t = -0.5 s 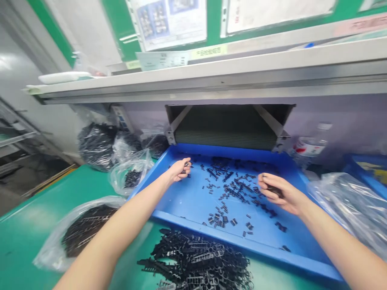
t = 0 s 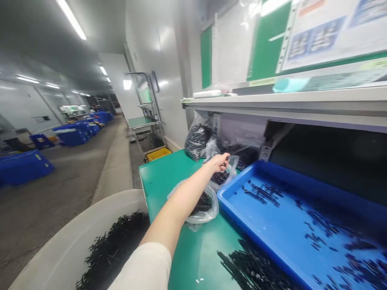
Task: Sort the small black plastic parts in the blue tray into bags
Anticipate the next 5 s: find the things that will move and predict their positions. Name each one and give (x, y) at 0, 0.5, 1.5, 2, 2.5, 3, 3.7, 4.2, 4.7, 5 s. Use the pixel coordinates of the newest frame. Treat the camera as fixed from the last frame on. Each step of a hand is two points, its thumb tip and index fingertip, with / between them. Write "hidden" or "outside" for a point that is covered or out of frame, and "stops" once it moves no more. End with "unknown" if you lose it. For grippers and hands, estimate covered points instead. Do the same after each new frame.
small clear bag of black parts: (223, 172) (221, 172) (222, 167) (223, 166) (224, 167) (212, 164) stops
handful of small black plastic parts: (313, 220) (233, 175) hidden hidden hidden hidden hidden hidden hidden hidden
left hand: (232, 155)/(232, 161) (221, 169)/(221, 170) (205, 152)/(206, 153) (206, 165)/(204, 161) (208, 162)/(205, 152) (236, 163)/(236, 152) (284, 192)/(276, 185) (325, 207)/(316, 203) outside outside

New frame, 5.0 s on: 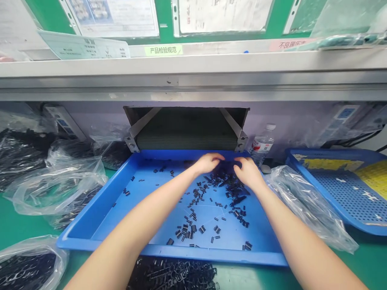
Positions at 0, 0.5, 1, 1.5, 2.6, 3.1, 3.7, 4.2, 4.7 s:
handful of small black plastic clips: hidden hidden hidden hidden hidden (208, 191) (211, 193) (208, 200) (209, 202)
left hand: (215, 161)/(223, 160) (203, 183)/(200, 183) (202, 162)/(200, 163) (209, 172)/(207, 170) (198, 184)/(197, 186) (171, 160)/(171, 160) (170, 166)/(166, 167) (188, 173)/(187, 175) (196, 176)/(196, 176)
right hand: (236, 165)/(234, 159) (213, 191)/(208, 185) (218, 191)/(220, 190) (219, 202)/(223, 203) (205, 181)/(199, 196) (203, 181)/(204, 190) (202, 183)/(205, 192) (203, 184)/(200, 194) unknown

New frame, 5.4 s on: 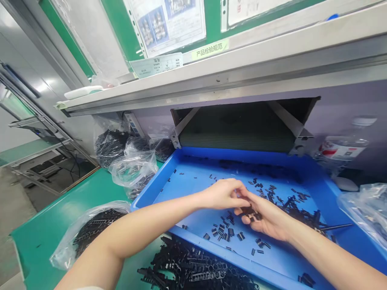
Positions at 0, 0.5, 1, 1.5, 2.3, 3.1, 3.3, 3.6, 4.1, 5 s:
handful of small black plastic clips: (250, 212) (261, 197) (262, 197) (252, 215) hidden (258, 214) hidden hidden hidden hidden
bunch of small black plastic clips: hidden hidden hidden hidden hidden (228, 215) (219, 213) hidden hidden hidden
left hand: (240, 199)/(238, 195) (204, 130)/(201, 129) (245, 192)/(244, 189) (214, 226)/(219, 230) (219, 229)/(223, 227) (227, 232)/(232, 229) (219, 222)/(224, 219) (188, 213)/(188, 212) (209, 245)/(209, 236) (231, 208)/(234, 210)
right hand: (239, 190)/(237, 200) (249, 179)/(249, 188) (251, 181)/(252, 188) (238, 199)/(239, 206) (240, 236)/(236, 230) (240, 204)/(242, 210) (258, 231)/(264, 235) (273, 245)/(265, 244) (273, 249)/(250, 233) (251, 233)/(250, 234)

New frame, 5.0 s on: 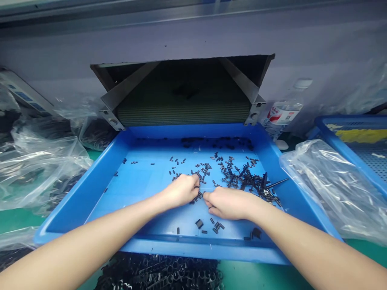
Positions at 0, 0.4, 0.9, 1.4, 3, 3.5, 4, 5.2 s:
handful of small black plastic clips: hidden (229, 181) (225, 182) (220, 183) (223, 169) (245, 155) (249, 151) hidden
bunch of small black plastic clips: hidden hidden hidden (185, 179) hidden hidden hidden (235, 192)
left hand: (194, 189)/(197, 190) (192, 201)/(193, 196) (195, 185)/(200, 189) (194, 178)/(196, 179) (198, 223)/(202, 234) unknown
right hand: (213, 210)/(213, 211) (224, 178)/(216, 179) (221, 211)/(212, 208) (215, 184)/(212, 178) (207, 169)/(217, 177) (226, 146)/(234, 159) (231, 142)/(237, 156) (240, 136)/(245, 151)

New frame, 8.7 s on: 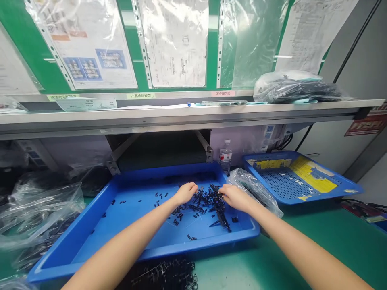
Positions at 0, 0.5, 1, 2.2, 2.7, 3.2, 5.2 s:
left hand: (198, 187)/(197, 193) (199, 207)/(199, 203) (197, 205)/(198, 202) (130, 262)/(123, 267) (128, 257)/(127, 258) (218, 206)/(223, 209) (165, 184)/(166, 190)
right hand: (223, 196)/(220, 198) (223, 203)/(216, 193) (206, 197)/(206, 187) (226, 219)/(222, 205) (248, 201)/(246, 197) (228, 218)/(229, 219) (204, 181)/(206, 179)

